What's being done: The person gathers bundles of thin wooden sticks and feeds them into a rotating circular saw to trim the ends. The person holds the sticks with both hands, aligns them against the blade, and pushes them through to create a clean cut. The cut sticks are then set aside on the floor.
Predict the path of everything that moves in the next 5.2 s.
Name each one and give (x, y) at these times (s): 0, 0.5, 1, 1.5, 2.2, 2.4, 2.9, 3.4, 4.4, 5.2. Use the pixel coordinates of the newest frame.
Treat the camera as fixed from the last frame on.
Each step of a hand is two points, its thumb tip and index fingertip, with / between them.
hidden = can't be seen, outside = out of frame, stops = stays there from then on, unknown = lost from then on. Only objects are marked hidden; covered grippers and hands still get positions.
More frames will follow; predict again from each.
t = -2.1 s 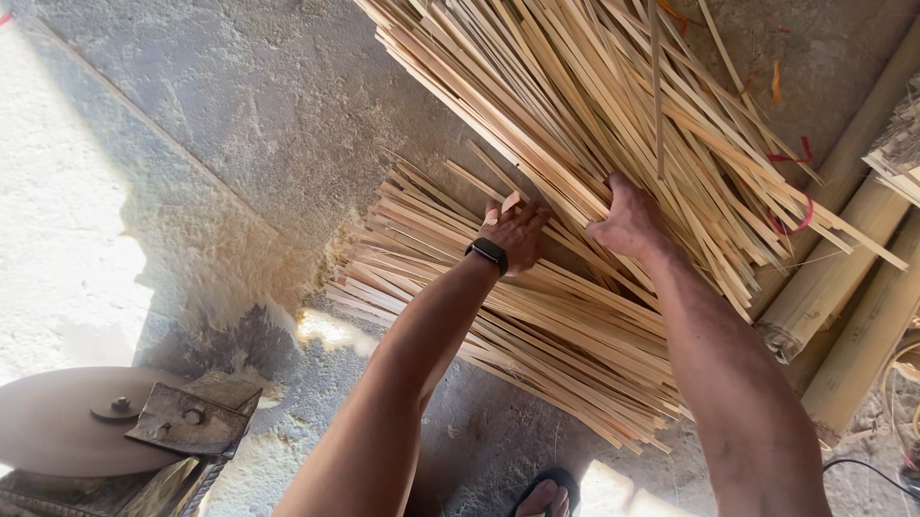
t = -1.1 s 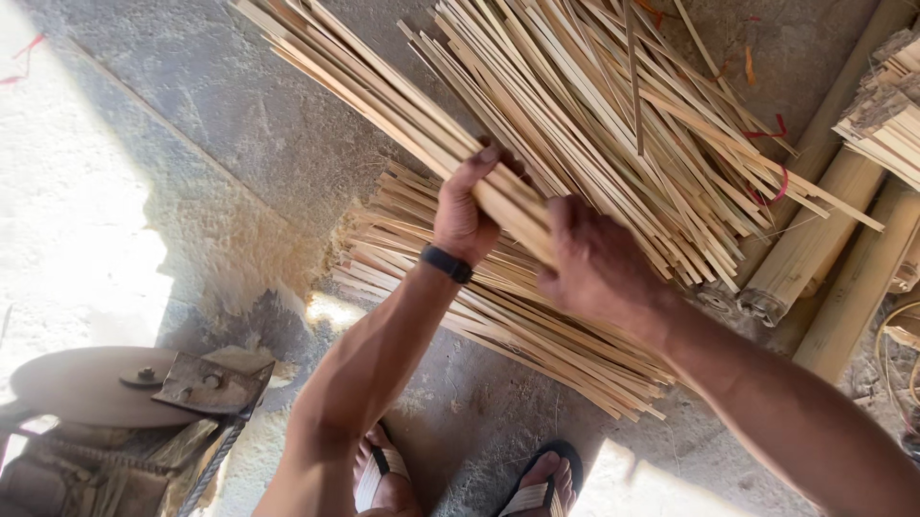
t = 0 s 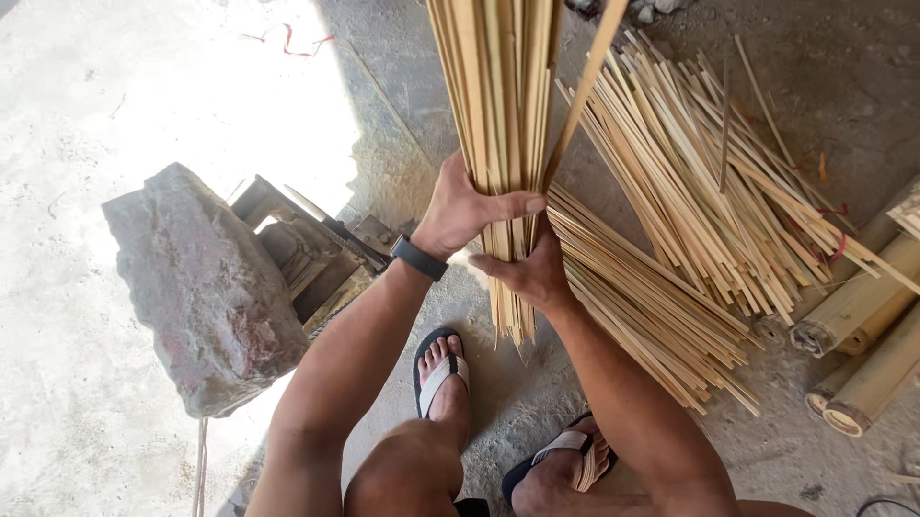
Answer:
bundle of thin wooden sticks: (503, 151) (518, 225) (493, 251) (489, 354) (476, 357) (463, 349) (456, 337) (454, 339) (450, 344) (441, 351)
thin wooden stick: hidden hidden hidden hidden (474, 306) (462, 293) (457, 289) (464, 298) (480, 279) (480, 279)
thin wooden stick: hidden hidden hidden hidden hidden hidden hidden hidden (459, 309) (500, 319)
left hand: (535, 205)/(525, 159) (552, 216)/(539, 130) (533, 267)/(517, 207) (427, 290)/(439, 289) (408, 300)/(410, 292) (398, 299)/(397, 287) (396, 288)/(400, 282) (398, 288)/(398, 282) (395, 301)/(395, 286) (369, 320)/(371, 308)
right hand: (474, 260)/(512, 187) (534, 230)/(509, 180) (464, 300)/(494, 229) (482, 383)/(482, 344) (445, 297)/(445, 298) (440, 290)/(430, 277) (429, 284)/(423, 272) (436, 286)/(434, 280) (404, 273)/(408, 273) (441, 311)/(450, 304)

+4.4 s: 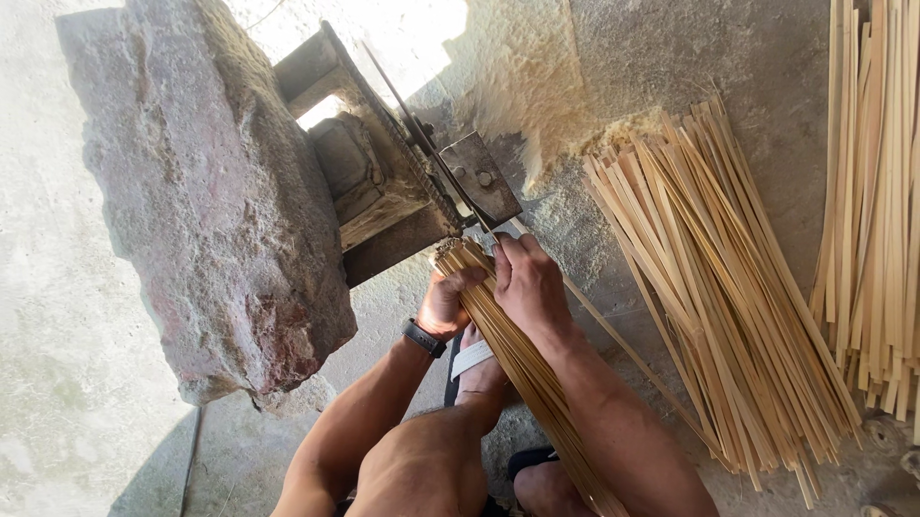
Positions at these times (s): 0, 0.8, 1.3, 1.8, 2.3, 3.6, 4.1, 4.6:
bundle of thin wooden sticks: (525, 366) (514, 383) (532, 375) (526, 370) (530, 371) stops
thin wooden stick: (553, 330) (587, 332) hidden hidden hidden hidden hidden hidden
thin wooden stick: hidden hidden hidden (555, 325) (583, 332) hidden hidden hidden
left hand: (471, 280)/(475, 254) (434, 304)/(440, 283) (471, 276)/(481, 268) (478, 270)/(479, 256) (480, 273)/(483, 261) (480, 273)/(477, 257) stops
right hand: (497, 251)/(500, 247) (517, 288)/(530, 283) (547, 306)/(545, 290) (504, 262)/(506, 241) (553, 305)/(547, 287) (529, 279)/(528, 267) (543, 292)/(557, 270) (543, 292)/(545, 276)

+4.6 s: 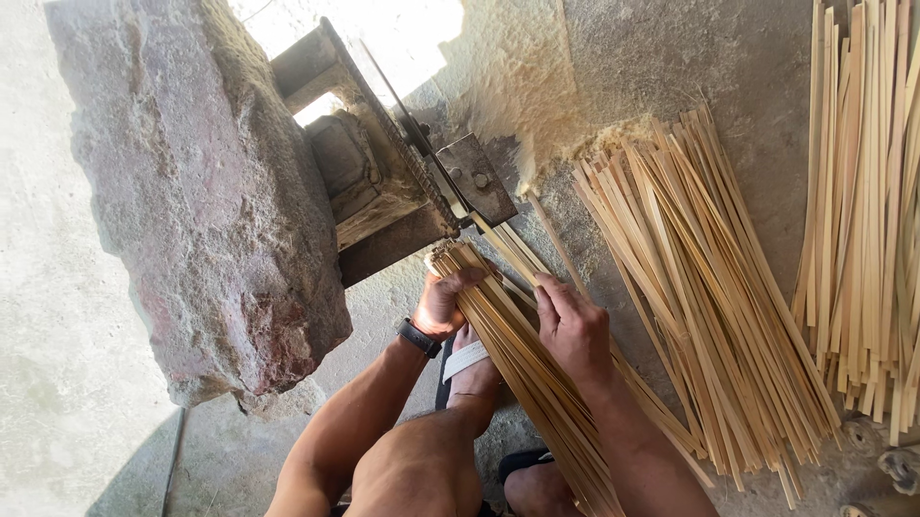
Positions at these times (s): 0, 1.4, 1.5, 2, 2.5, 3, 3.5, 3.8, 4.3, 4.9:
thin wooden stick: hidden (547, 318) (550, 319) (555, 323) (571, 325) (573, 333) hidden hidden hidden hidden
thin wooden stick: hidden hidden hidden hidden hidden hidden (550, 320) (572, 338) hidden hidden
thin wooden stick: hidden hidden hidden hidden hidden hidden hidden hidden (546, 315) (569, 333)
right hand: (539, 292)/(541, 277) (495, 253)/(502, 255) (494, 252)/(500, 253) (524, 276)/(526, 273) (540, 280)/(539, 277) (532, 287)/(534, 280) (499, 253)/(503, 259) (521, 303)/(521, 296) (489, 246)/(497, 248) (525, 290)/(525, 279)

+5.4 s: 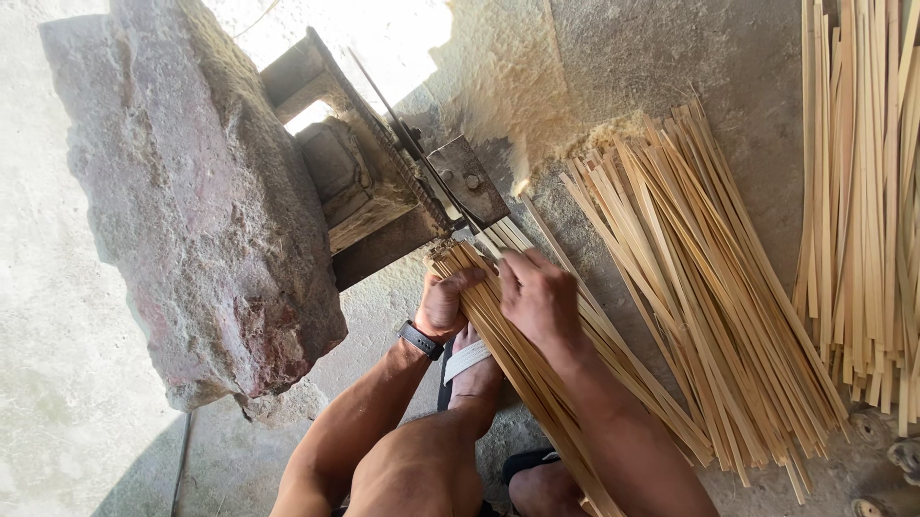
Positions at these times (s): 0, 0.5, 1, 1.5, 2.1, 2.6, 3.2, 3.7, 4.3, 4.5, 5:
thin wooden stick: (549, 322) (550, 319) (570, 338) hidden hidden hidden hidden hidden hidden hidden hidden
thin wooden stick: hidden hidden hidden (553, 347) (545, 320) (567, 343) hidden hidden hidden hidden hidden
right hand: (501, 259)/(502, 255) (506, 265)/(509, 261) (522, 306)/(531, 286) (503, 319)/(513, 303) (498, 255)/(503, 257) (515, 307)/(517, 298) (527, 288)/(528, 287) (493, 257)/(496, 259) (529, 289)/(527, 271) (502, 262)/(505, 262) (527, 307)/(528, 292)

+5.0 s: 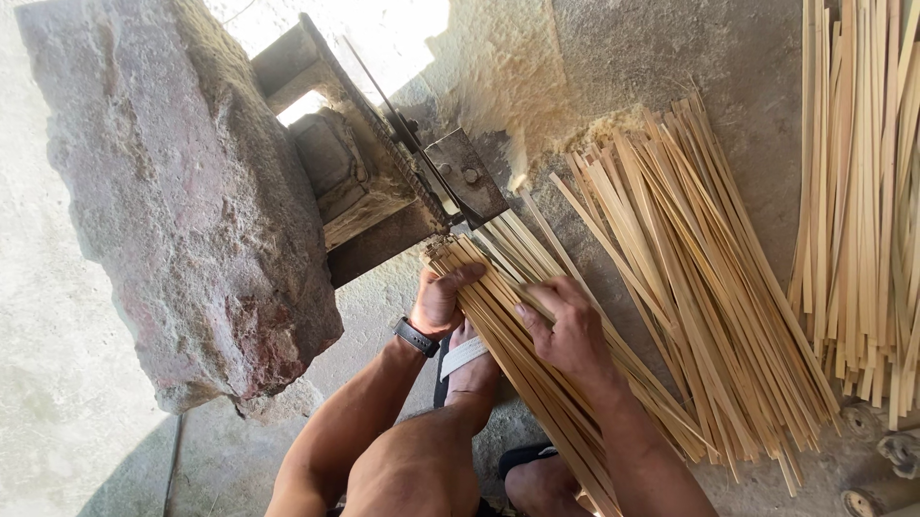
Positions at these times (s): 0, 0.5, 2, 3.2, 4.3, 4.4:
right hand: (524, 305)/(526, 290) (500, 262)/(505, 250) (515, 277)/(516, 264) (517, 278)/(520, 270) (487, 253)/(491, 239) (490, 254)/(493, 243)

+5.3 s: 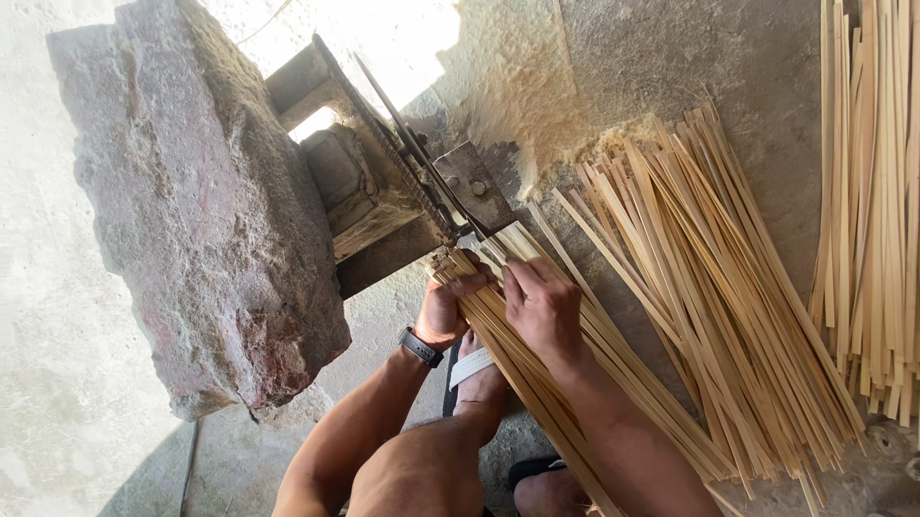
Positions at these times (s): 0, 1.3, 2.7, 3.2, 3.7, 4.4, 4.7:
bundle of thin wooden sticks: (530, 379) (538, 383) (543, 387) (533, 383) (534, 390) (531, 392) (537, 404)
thin wooden stick: hidden hidden (580, 358) (563, 328) (614, 345) (593, 356) hidden
left hand: (477, 284)/(480, 264) (474, 290)/(478, 255) (491, 281)/(491, 272) (481, 279)/(484, 271) (458, 300)/(459, 278) (462, 316)/(470, 279) (470, 314)/(467, 283)
right hand: (509, 269)/(510, 266) (563, 334)/(555, 313) (533, 319)/(537, 314) (518, 280)/(523, 274) (570, 300)/(575, 292) (521, 303)/(528, 300) (558, 302)/(559, 300)

